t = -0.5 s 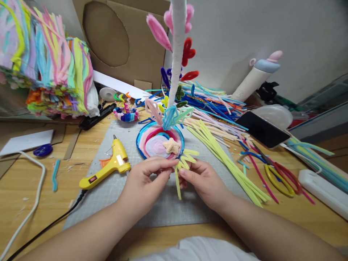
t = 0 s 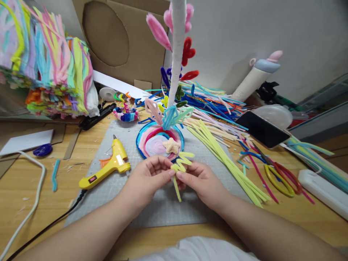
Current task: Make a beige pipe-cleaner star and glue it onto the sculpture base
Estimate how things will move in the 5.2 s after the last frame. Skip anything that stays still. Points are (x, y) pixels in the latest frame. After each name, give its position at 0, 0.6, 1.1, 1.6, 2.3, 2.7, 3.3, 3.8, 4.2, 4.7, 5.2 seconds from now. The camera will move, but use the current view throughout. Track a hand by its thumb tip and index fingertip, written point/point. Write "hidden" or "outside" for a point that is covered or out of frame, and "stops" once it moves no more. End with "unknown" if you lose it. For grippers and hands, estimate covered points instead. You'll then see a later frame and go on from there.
pale yellow zigzag pipe cleaner: (180, 166) (172, 166) (171, 167) (171, 170) (170, 169) (170, 169) (169, 168) (173, 159) (172, 158) (171, 162) (169, 166)
left hand: (180, 171)/(173, 170) (183, 175)/(180, 178) (179, 172)/(177, 177) (179, 170)/(172, 173) (179, 169)/(171, 171) (179, 170)/(172, 172) (179, 168)/(172, 171) (166, 155)/(166, 161) (168, 159)/(165, 162) (171, 161)/(165, 166) (175, 166)/(169, 171)
right hand: (176, 174)/(176, 181) (176, 172)/(180, 179) (178, 169)/(178, 169) (177, 168)/(178, 174) (177, 171)/(179, 179) (178, 172)/(181, 179) (175, 171)/(177, 181) (182, 160)/(181, 168) (182, 160)/(181, 169) (177, 165)/(176, 174) (174, 169)/(174, 179)

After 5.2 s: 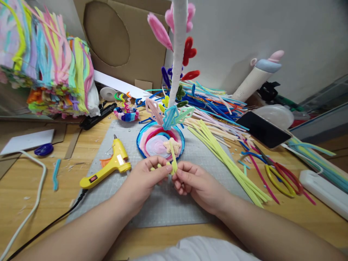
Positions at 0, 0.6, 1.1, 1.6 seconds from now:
pale yellow zigzag pipe cleaner: (169, 166) (168, 167) (171, 179) (171, 183)
left hand: (175, 166)/(170, 171) (178, 169)/(172, 174) (185, 183)/(177, 189) (188, 189)/(180, 194)
right hand: (175, 169)/(175, 179) (174, 171)/(176, 182) (185, 172)/(178, 175) (185, 182)/(179, 185)

